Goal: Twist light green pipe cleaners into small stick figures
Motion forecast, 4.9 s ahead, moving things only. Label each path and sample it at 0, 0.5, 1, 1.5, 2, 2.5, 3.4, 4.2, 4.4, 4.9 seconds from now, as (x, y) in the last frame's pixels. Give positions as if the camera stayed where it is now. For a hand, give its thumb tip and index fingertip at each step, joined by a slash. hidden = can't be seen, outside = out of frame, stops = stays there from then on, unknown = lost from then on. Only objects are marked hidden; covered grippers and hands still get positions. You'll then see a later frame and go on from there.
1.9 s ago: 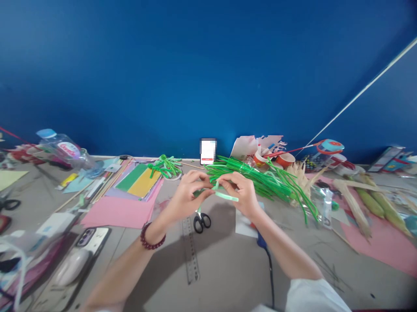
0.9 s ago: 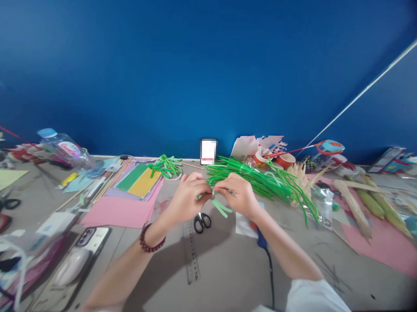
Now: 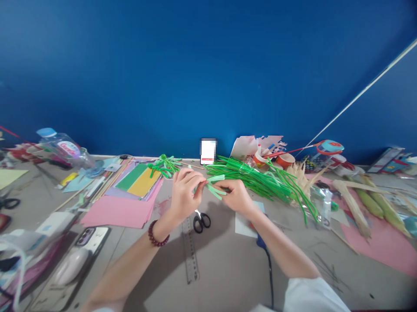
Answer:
light green pipe cleaner figure: (208, 183) (212, 190) (215, 189) (209, 183) (212, 189) (217, 193) (210, 183) (216, 191) (213, 187) (207, 182)
left hand: (204, 181)/(205, 185) (209, 188)/(210, 193) (210, 188)/(212, 191) (206, 181)/(208, 181) (207, 187)/(209, 190) (215, 193)/(216, 196) (204, 182)/(205, 185) (213, 191)/(214, 195) (210, 187)/(212, 189) (205, 181)/(205, 182)
right hand: (212, 189)/(212, 195) (216, 186)/(213, 188) (215, 185)/(214, 190) (217, 190)/(214, 196) (222, 186)/(217, 190) (220, 181)/(217, 184) (220, 188)/(216, 192) (222, 180)/(217, 184) (223, 180)/(216, 178) (214, 190)/(210, 191)

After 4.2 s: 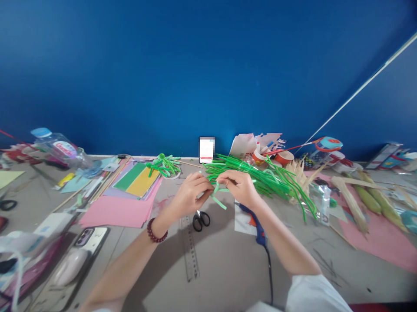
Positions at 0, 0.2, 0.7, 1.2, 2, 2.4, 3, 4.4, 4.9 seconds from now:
light green pipe cleaner figure: (215, 190) (212, 186) (206, 181) (201, 178) (205, 178) (210, 182) (214, 184) (214, 185) (208, 180)
left hand: (212, 189)/(213, 194) (209, 186)/(211, 188) (204, 180)/(204, 181) (199, 175)/(200, 175) (203, 178)/(205, 179) (207, 181)/(209, 184) (208, 187)/(211, 189) (206, 186)/(212, 189) (202, 181)/(206, 181)
right hand: (221, 179)/(216, 182) (222, 179)/(215, 177) (213, 188)/(209, 189) (211, 187)/(203, 191) (210, 187)/(208, 191) (213, 183)/(211, 182) (215, 181)/(220, 181) (213, 180)/(218, 183) (208, 184)/(212, 192)

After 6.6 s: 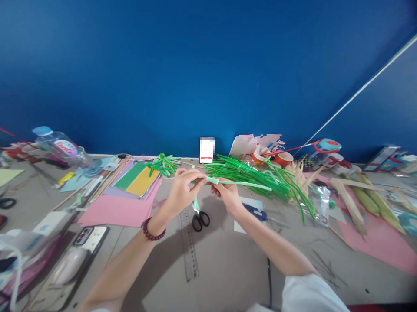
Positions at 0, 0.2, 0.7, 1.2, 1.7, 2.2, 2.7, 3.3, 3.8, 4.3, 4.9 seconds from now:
light green pipe cleaner figure: (209, 180) (208, 180) (210, 183) (216, 187) (207, 181) (217, 186) (217, 187) (208, 179) (208, 180) (216, 184) (209, 179)
left hand: (206, 180)/(207, 180) (205, 179)/(206, 182) (203, 180)/(205, 186) (209, 189)/(212, 192) (202, 178)/(204, 181) (209, 190)/(214, 195) (214, 190)/(216, 188) (205, 179)/(205, 182) (204, 180)/(207, 182) (208, 187)/(212, 191) (204, 179)/(206, 181)
right hand: (212, 180)/(208, 185) (209, 184)/(206, 193) (212, 189)/(211, 193) (217, 178)/(218, 188) (208, 188)/(205, 195) (218, 180)/(219, 188) (216, 176)/(217, 187) (209, 187)/(209, 191) (212, 185)/(210, 187) (217, 176)/(217, 182) (211, 187)/(211, 192)

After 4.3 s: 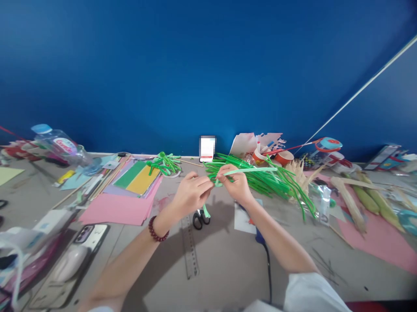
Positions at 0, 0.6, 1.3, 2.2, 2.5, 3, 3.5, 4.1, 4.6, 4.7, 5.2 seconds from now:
light green pipe cleaner figure: (216, 183) (209, 178) (210, 177) (217, 183) (210, 178) (220, 185) (219, 186) (211, 180) (212, 179) (210, 178) (214, 183)
left hand: (208, 186)/(212, 190) (204, 178)/(206, 180) (207, 178)/(208, 177) (210, 186)/(213, 187) (205, 179)/(207, 180) (213, 189)/(218, 191) (215, 191)/(218, 194) (207, 181)/(209, 182) (208, 181)/(211, 180) (207, 179)/(209, 180) (208, 185)/(213, 186)
right hand: (218, 175)/(217, 180) (212, 185)/(211, 190) (216, 180)/(215, 186) (217, 174)/(219, 186) (212, 183)/(211, 190) (222, 174)/(227, 186) (217, 186)/(227, 193) (213, 179)/(214, 192) (214, 179)/(213, 194) (214, 181)/(211, 192) (215, 184)/(215, 190)

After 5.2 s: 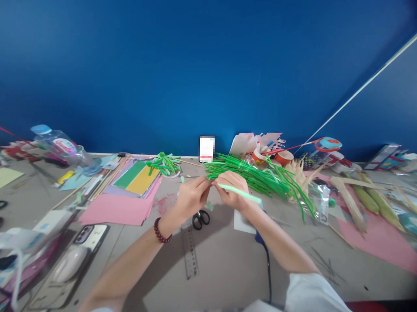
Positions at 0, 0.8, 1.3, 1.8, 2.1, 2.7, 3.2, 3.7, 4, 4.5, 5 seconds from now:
light green pipe cleaner figure: (213, 183) (211, 181) (219, 188) (211, 182) (210, 180) (206, 179) (210, 182) (212, 186) (210, 181) (210, 179) (210, 177)
left hand: (207, 185)/(213, 186) (206, 182)/(210, 184) (212, 196)/(220, 198) (211, 184)/(211, 187) (211, 181)/(209, 187) (204, 178)/(203, 185) (203, 183)/(207, 188) (211, 186)/(212, 186) (210, 183)/(209, 183) (205, 183)/(210, 185) (208, 182)/(212, 175)
right hand: (214, 184)/(215, 190) (216, 186)/(215, 192) (214, 180)/(221, 191) (212, 179)/(213, 180) (216, 182)/(210, 175) (213, 186)/(207, 183) (216, 182)/(212, 184) (213, 186)/(211, 182) (216, 180)/(214, 178) (216, 178)/(215, 176) (218, 176)/(215, 171)

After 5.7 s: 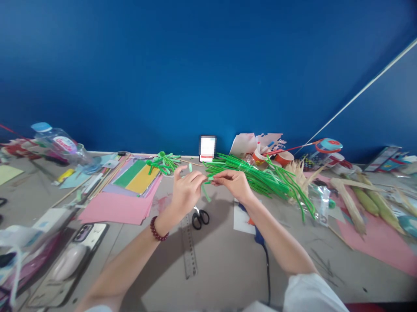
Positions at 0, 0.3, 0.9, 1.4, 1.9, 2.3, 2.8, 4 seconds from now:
left hand: (200, 178)/(208, 181) (204, 179)/(210, 177) (204, 179)/(205, 181) (202, 182)/(206, 185) (212, 182)/(201, 159) (204, 179)/(203, 171) (208, 180)/(210, 173) (207, 181)/(208, 180)
right hand: (214, 178)/(214, 178) (216, 177)/(216, 176) (213, 182)/(213, 175) (213, 183)/(207, 184) (216, 178)/(214, 177) (218, 175)/(216, 176) (216, 177)/(213, 177) (213, 179)/(211, 178)

